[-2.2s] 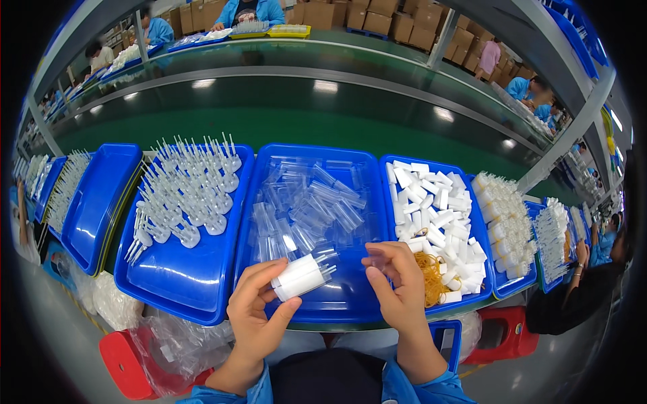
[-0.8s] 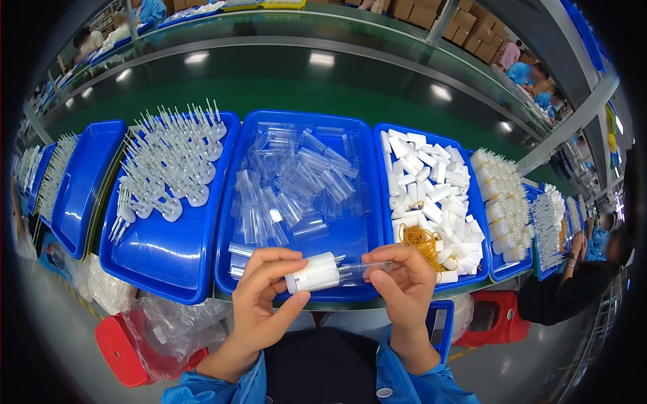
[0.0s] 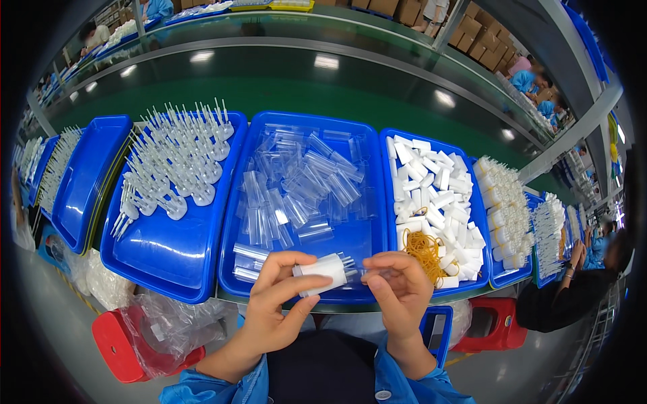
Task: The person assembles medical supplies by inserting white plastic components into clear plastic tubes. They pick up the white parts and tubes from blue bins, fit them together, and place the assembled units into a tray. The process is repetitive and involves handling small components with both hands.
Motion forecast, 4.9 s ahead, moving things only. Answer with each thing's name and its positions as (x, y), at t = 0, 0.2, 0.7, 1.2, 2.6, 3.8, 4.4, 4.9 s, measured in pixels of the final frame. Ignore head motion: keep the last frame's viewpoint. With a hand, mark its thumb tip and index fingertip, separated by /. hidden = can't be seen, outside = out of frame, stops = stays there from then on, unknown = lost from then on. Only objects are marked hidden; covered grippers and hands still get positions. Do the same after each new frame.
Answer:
white cylindrical assembly with pins: (321, 275) (322, 272) (322, 270) (326, 263) (294, 261) (315, 276) (313, 272) (313, 270)
clear plastic tube: (372, 274) (366, 269) (367, 269) (355, 246) hidden hidden hidden hidden
clear plastic tube: hidden hidden hidden hidden (363, 254) (356, 276) (357, 269) (355, 269)
left hand: (316, 297)/(325, 281) (316, 294)/(329, 283) (315, 295)/(331, 280) (319, 283)/(319, 261) (295, 284)/(294, 259) (312, 297)/(313, 269) (316, 293)/(321, 279) (316, 291)/(318, 274)
right hand: (369, 278)/(372, 259) (366, 275)/(366, 257) (366, 277)/(363, 260) (312, 290)/(369, 229) (380, 253)/(362, 243) (372, 272)/(370, 262) (365, 268)/(365, 259) (365, 267)/(366, 257)

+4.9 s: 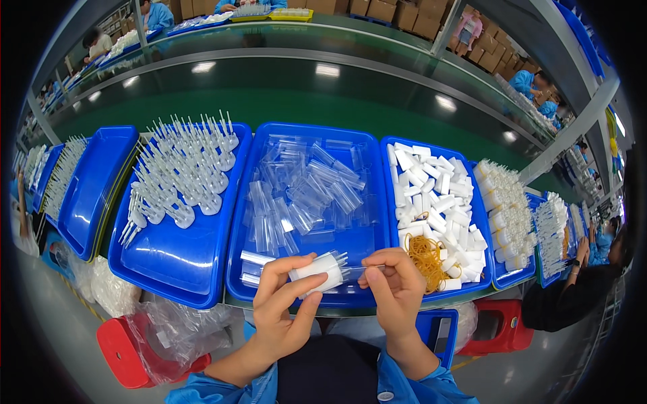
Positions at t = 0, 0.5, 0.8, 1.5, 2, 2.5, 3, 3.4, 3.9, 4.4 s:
white cylindrical assembly with pins: (317, 275) (316, 275) (317, 276) (339, 272) (357, 285) (353, 289) (353, 281) (354, 275) (358, 268) (350, 270)
clear plastic tube: (359, 273) (357, 274) (356, 275) (371, 250) hidden hidden hidden hidden hidden hidden
left hand: (321, 295)/(323, 278) (320, 291)/(327, 277) (321, 293)/(326, 283) (331, 294)/(318, 258) (354, 326)/(335, 254) (344, 317)/(350, 261) (349, 311)/(348, 253) (346, 303)/(344, 245) (331, 287)/(344, 242) (327, 262)/(356, 245)
right hand: (368, 271)/(369, 261) (368, 273)/(368, 265) (364, 271)/(362, 261) (337, 286)/(384, 234) (358, 313)/(373, 251) (356, 312)/(361, 258) (350, 307)/(362, 250) (342, 307)/(364, 247) (346, 291)/(376, 231) (346, 295)/(375, 246)

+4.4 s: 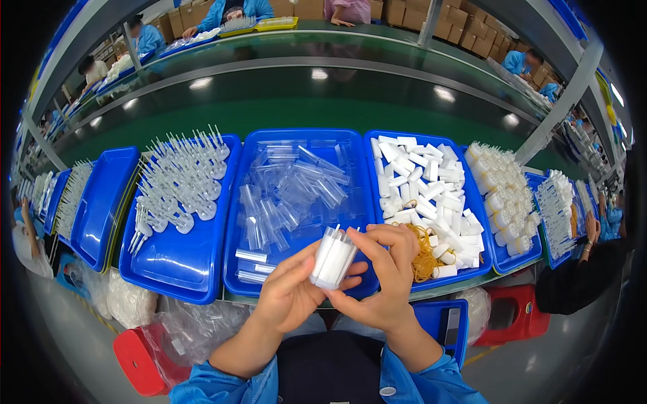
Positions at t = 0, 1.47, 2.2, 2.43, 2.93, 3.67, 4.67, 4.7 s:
white cylindrical assembly with pins: (333, 260) (307, 257) (335, 274) (344, 278) (285, 302) (359, 318) hidden hidden
yellow rubber band: hidden (381, 261) (396, 248) (376, 262) (325, 293) (362, 320) hidden hidden
left hand: (308, 252)/(341, 236) (298, 257)/(312, 227) (326, 266)/(341, 247) (340, 280)/(338, 257) (269, 303)/(279, 264) (360, 338)/(351, 316) (182, 239)/(167, 232) (181, 238)/(164, 229)
right hand: (333, 284)/(352, 234) (388, 273)/(398, 267) (414, 257)/(401, 238) (350, 301)/(349, 242) (380, 317)/(359, 284) (373, 339)/(375, 298) (556, 228)/(568, 218) (560, 221)/(572, 212)

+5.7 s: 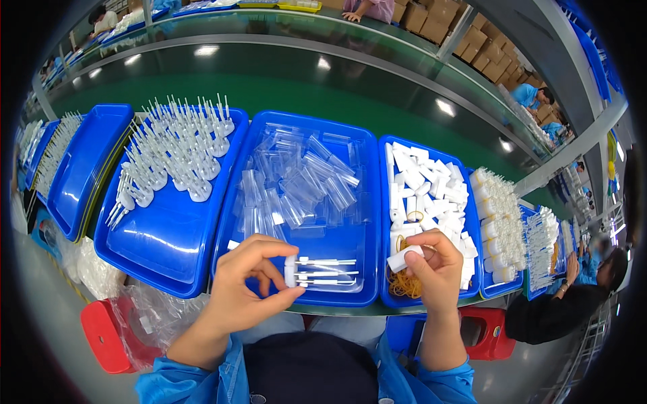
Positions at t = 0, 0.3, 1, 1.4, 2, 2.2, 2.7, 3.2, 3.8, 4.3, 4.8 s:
round plastic base with prongs: (308, 272) (323, 282) (326, 287) (330, 292) (330, 291) (331, 291) (331, 290) (331, 296) (338, 301) (342, 288) (347, 281)
white wedge-shaped insert: (404, 259) (382, 270) (378, 290) (371, 293) (375, 292) (373, 297) (370, 294) (354, 298) (350, 305) (338, 294) (347, 286)
white wedge-shaped insert: hidden hidden hidden hidden hidden hidden hidden hidden hidden (462, 266) (452, 224)
left hand: (298, 292)/(295, 254) (309, 299)/(308, 262) (312, 303)/(312, 266) (317, 308)/(320, 273) (316, 306)/(321, 272) (317, 306)/(322, 271) (317, 304)/(323, 270) (322, 311)/(329, 275) (327, 317)/(337, 279) (318, 304)/(322, 269) (324, 298)/(325, 263)
right hand: (405, 256)/(407, 246) (387, 281)/(390, 273) (379, 302)/(381, 287) (372, 308)/(375, 295) (375, 303)/(377, 291) (375, 308)/(377, 295) (371, 310)/(373, 295) (357, 310)/(359, 302) (357, 316)/(357, 310) (447, 262)/(453, 249) (453, 231)/(457, 225)

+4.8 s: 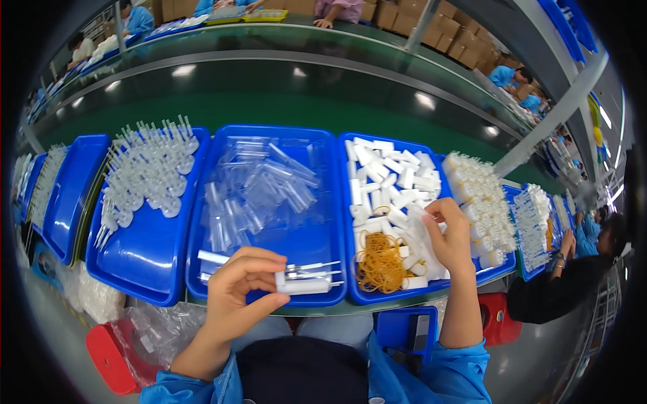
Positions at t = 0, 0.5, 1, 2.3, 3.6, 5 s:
round plastic base with prongs: (295, 281) (294, 288) (299, 294) (280, 278) (297, 294) (290, 287)
white wedge-shaped insert: (423, 213) (350, 279) (336, 288) hidden hidden hidden
white wedge-shaped insert: hidden hidden hidden (416, 208) (341, 284) hidden
left hand: (287, 301)/(282, 266) (288, 308)/(280, 270) (294, 311)/(290, 277) (272, 297)/(264, 262) (291, 310)/(283, 283) (279, 302)/(275, 278)
right hand: (425, 220)/(428, 214) (364, 279)/(362, 276) (348, 293)/(345, 279) (421, 215)/(424, 209) (356, 284)/(353, 271) (378, 204)/(385, 204)

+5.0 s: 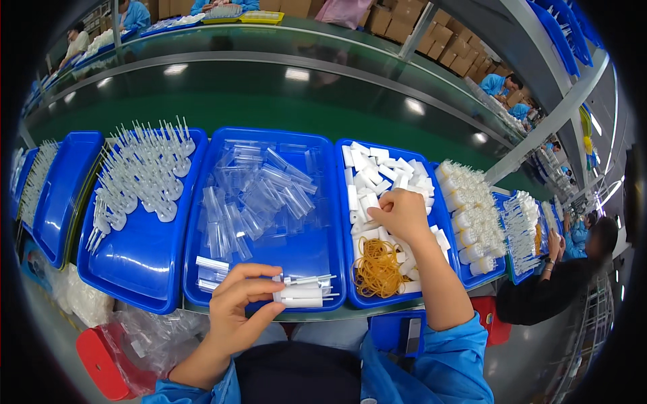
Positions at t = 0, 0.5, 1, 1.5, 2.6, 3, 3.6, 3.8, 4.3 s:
white wedge-shaped insert: (371, 206) (399, 202) (378, 235) (333, 285) (313, 296) hidden hidden hidden hidden
white wedge-shaped insert: hidden hidden hidden hidden hidden (393, 203) (417, 196) (397, 231) (341, 280)
left hand: (281, 307)/(278, 283) (284, 309)/(274, 272) (284, 308)/(275, 272) (288, 312)/(281, 278) (296, 317)/(292, 282) (286, 317)/(281, 283) (287, 312)/(279, 274) stops
right hand: (374, 211)/(381, 210) (399, 214)/(399, 202) (387, 245)/(382, 227) (348, 287)/(344, 279) (329, 306)/(324, 290) (398, 210)/(400, 204) (417, 200)/(417, 193) (398, 230)/(396, 224) (353, 280)/(346, 267)

